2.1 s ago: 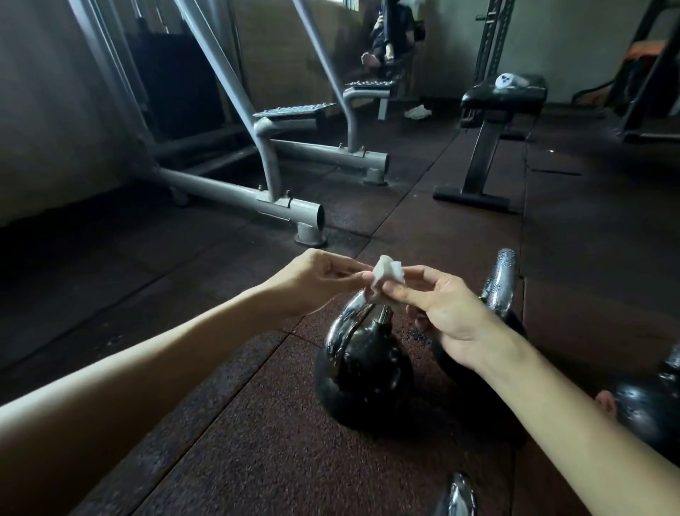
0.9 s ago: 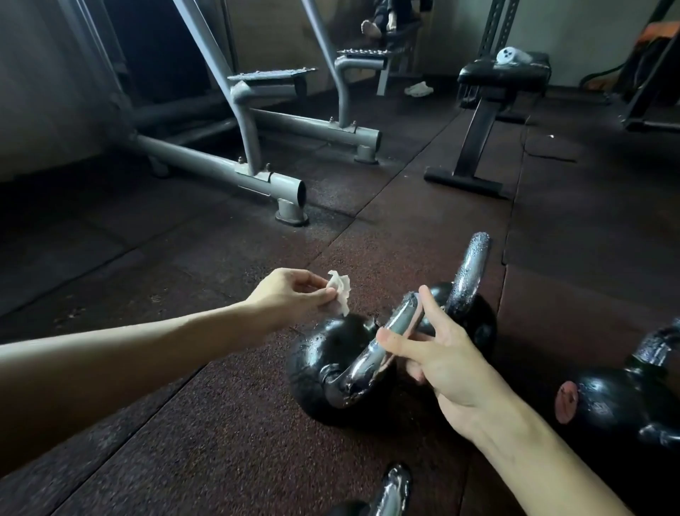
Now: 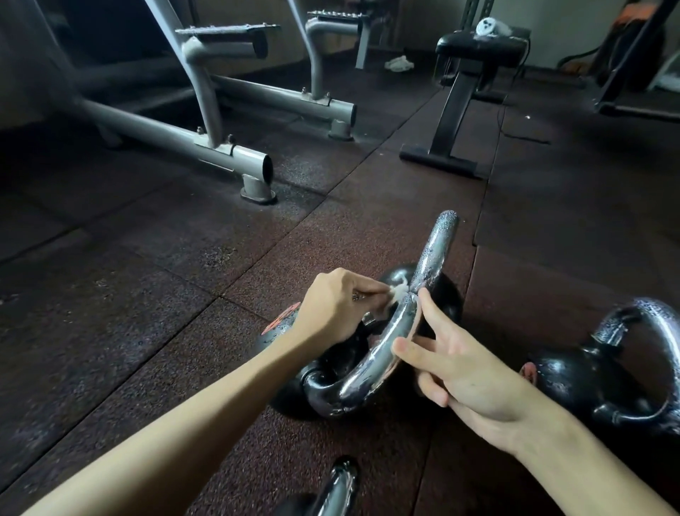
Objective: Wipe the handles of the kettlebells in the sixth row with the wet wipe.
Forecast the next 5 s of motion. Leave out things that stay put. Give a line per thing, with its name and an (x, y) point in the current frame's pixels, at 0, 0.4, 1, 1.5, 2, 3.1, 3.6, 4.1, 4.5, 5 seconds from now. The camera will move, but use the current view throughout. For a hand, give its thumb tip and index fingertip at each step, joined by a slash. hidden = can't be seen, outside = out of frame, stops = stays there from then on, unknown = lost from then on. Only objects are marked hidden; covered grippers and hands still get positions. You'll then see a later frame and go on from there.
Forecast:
white wet wipe: (397, 294) (401, 297) (346, 377) (270, 340) (167, 251) (273, 329) (227, 314) (209, 304) (215, 284) (222, 260)
black kettlebell with chrome handle: (327, 362) (327, 365) (326, 353) (310, 349) (275, 336) (273, 332) (255, 323) (246, 323) (249, 321) (239, 320)
left hand: (373, 302)/(377, 295) (392, 306)/(395, 297) (328, 380)/(335, 368) (252, 352)/(261, 341) (161, 266)/(166, 250) (287, 275)/(288, 234) (242, 252)/(239, 227) (216, 254)/(217, 234) (221, 248)/(218, 233) (199, 250)/(200, 233)
right hand: (391, 342)/(421, 279) (380, 338)/(387, 291) (380, 333)/(390, 285) (337, 312)/(350, 288) (248, 256)/(284, 249) (272, 338)/(274, 338) (232, 320)/(236, 321) (205, 303)/(204, 301) (216, 277)/(222, 274) (217, 257)/(226, 253)

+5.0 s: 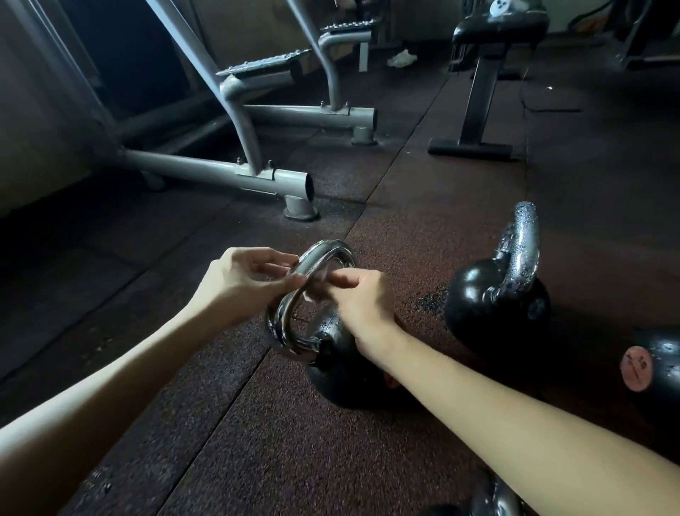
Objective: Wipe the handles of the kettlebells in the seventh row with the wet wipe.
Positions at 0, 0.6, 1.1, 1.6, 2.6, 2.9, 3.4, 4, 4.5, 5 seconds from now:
white wet wipe: (316, 285) (353, 269) (441, 286) (578, 217) (523, 210) (521, 201) (517, 204) (518, 203) hidden hidden
black kettlebell with chrome handle: (342, 340) (348, 340) (386, 353) (388, 329) stops
black kettlebell with chrome handle: (499, 293) (499, 293) (499, 293) (499, 293) (520, 293) (522, 291) (528, 289) (530, 289) (524, 286) (523, 287)
left hand: (304, 279)/(297, 263) (318, 278)/(310, 261) (405, 291)/(378, 280) (513, 255)/(486, 238) (546, 253)/(510, 246) (555, 240)/(521, 233) (547, 247)/(519, 238) (546, 251)/(517, 242) (546, 235)/(520, 229) (551, 229)/(515, 223)
right hand: (312, 283)/(318, 278) (352, 266)/(357, 271) (435, 296)/(444, 291) (590, 222)/(581, 213) (535, 206)/(513, 211) (535, 205)/(518, 201) (534, 203)/(512, 201) (533, 212)/(515, 203) (524, 231)/(505, 217) (527, 241)/(518, 230)

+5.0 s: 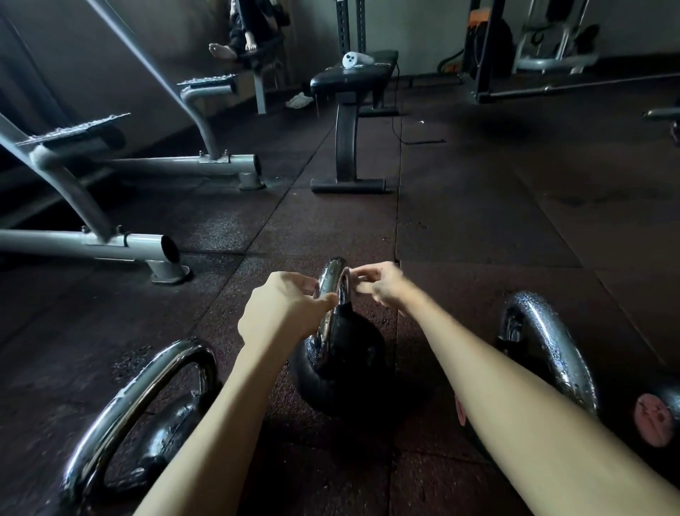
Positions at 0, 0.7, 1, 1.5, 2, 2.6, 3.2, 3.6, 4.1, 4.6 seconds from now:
white wet wipe: hidden (329, 272) (300, 291) (313, 326) (315, 362) (300, 340) (369, 285) (358, 292) (349, 274) (337, 284)
black kettlebell with chrome handle: (337, 346) (323, 363) (323, 363) (327, 364) (332, 353) (334, 355) (334, 355) (339, 350) stops
left hand: (339, 289)/(315, 284) (334, 283)/(329, 269) (298, 298)/(302, 288) (309, 333)/(309, 324) (321, 370)/(310, 363) (297, 358)/(295, 341) (310, 274)/(304, 264) (336, 285)/(325, 269) (327, 285)/(322, 279) (335, 282)/(327, 266)
right hand: (356, 289)/(350, 277) (338, 268)/(337, 270) (345, 276)/(328, 247) (352, 285)/(317, 272) (351, 286)/(318, 268) (307, 357)/(297, 304) (372, 288)/(375, 281) (357, 285)/(360, 295) (345, 255)/(340, 274) (329, 282)/(334, 281)

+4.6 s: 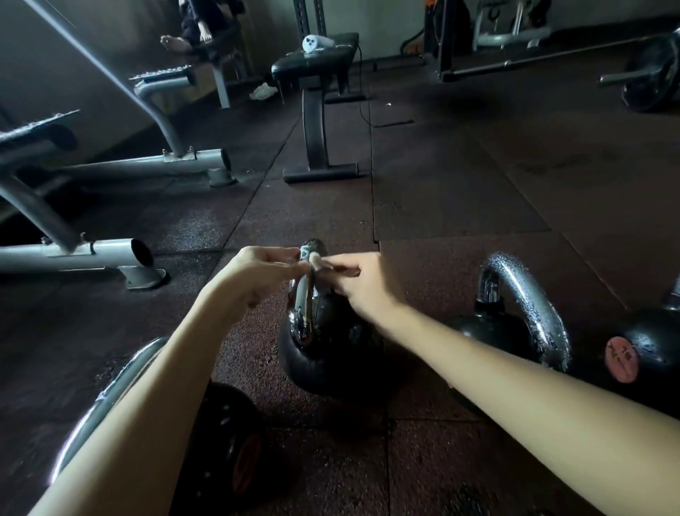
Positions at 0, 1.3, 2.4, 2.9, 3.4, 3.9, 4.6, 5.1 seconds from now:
white wet wipe: (317, 264) (318, 266) (300, 279) (348, 262) (380, 265) (380, 294) (339, 349) (258, 301)
black kettlebell with chrome handle: (325, 328) (317, 341) (323, 337) (342, 336) (350, 346) (359, 341) (340, 336) (317, 344)
left hand: (314, 262)/(305, 248) (308, 270)/(311, 259) (296, 279)/(299, 280) (349, 263)/(347, 265) (380, 273)/(377, 267) (375, 307)/(376, 291) (331, 357)/(331, 345) (259, 316)/(254, 308)
right hand: (308, 262)/(314, 262) (322, 275)/(325, 260) (329, 308)/(353, 245) (358, 320)/(376, 254) (381, 327)/(398, 260) (389, 326)/(399, 261) (353, 314)/(373, 252) (289, 304)/(295, 262)

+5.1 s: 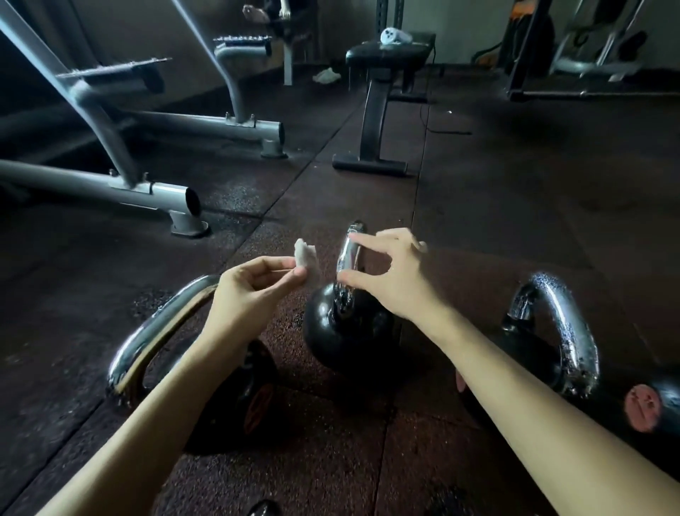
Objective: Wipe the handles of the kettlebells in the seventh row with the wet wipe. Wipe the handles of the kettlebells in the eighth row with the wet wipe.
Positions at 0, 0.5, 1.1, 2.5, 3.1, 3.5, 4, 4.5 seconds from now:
white wet wipe: (307, 261) (366, 255) (387, 295) (292, 267) (301, 259) (310, 242) (315, 242) (344, 248)
black kettlebell with chrome handle: (351, 314) (359, 309) (352, 308) (332, 301) (329, 302) (328, 299) (328, 300) (334, 302)
left hand: (306, 274)/(301, 267) (352, 262)/(353, 255) (361, 257)/(341, 234) (299, 251)/(287, 230) (297, 241)/(284, 223) (296, 241)/(281, 227) (304, 243)/(289, 225) (311, 250)/(294, 230)
right hand: (335, 270)/(346, 234) (372, 268)/(372, 253) (385, 291)/(390, 288) (297, 273)/(293, 265) (300, 257)/(302, 250) (311, 232)/(314, 231) (318, 237)/(325, 248) (350, 246)/(350, 246)

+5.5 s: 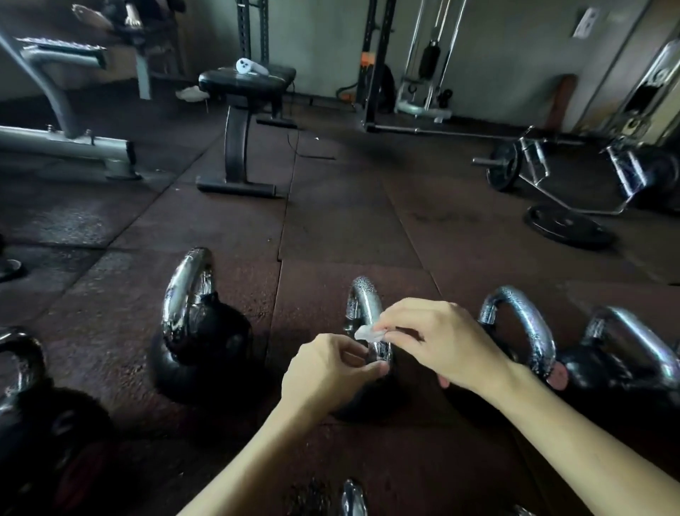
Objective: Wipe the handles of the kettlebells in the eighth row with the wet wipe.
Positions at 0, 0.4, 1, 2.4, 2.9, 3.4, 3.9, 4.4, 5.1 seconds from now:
white wet wipe: (369, 333) (366, 332) (361, 292) (325, 300) (337, 272) (360, 273) (375, 289) (371, 333) (380, 363)
black kettlebell with chrome handle: (363, 362) (363, 360) (364, 352) (333, 357) (324, 352) (344, 354) (366, 368) (366, 368) (360, 353)
left hand: (391, 364)/(366, 357) (388, 363)/(372, 358) (395, 332)/(377, 341) (314, 346)/(306, 348) (293, 326)/(290, 337) (352, 323)/(333, 325) (374, 317)/(350, 294) (380, 340)/(383, 330) (379, 373)/(388, 363)
right hand: (385, 335)/(377, 329) (381, 331)/(372, 329) (374, 288)/(368, 287) (332, 303)/(322, 296) (349, 272)/(345, 265) (371, 274)/(367, 266) (387, 288)/(388, 286) (394, 298)/(354, 284) (397, 298)/(351, 284)

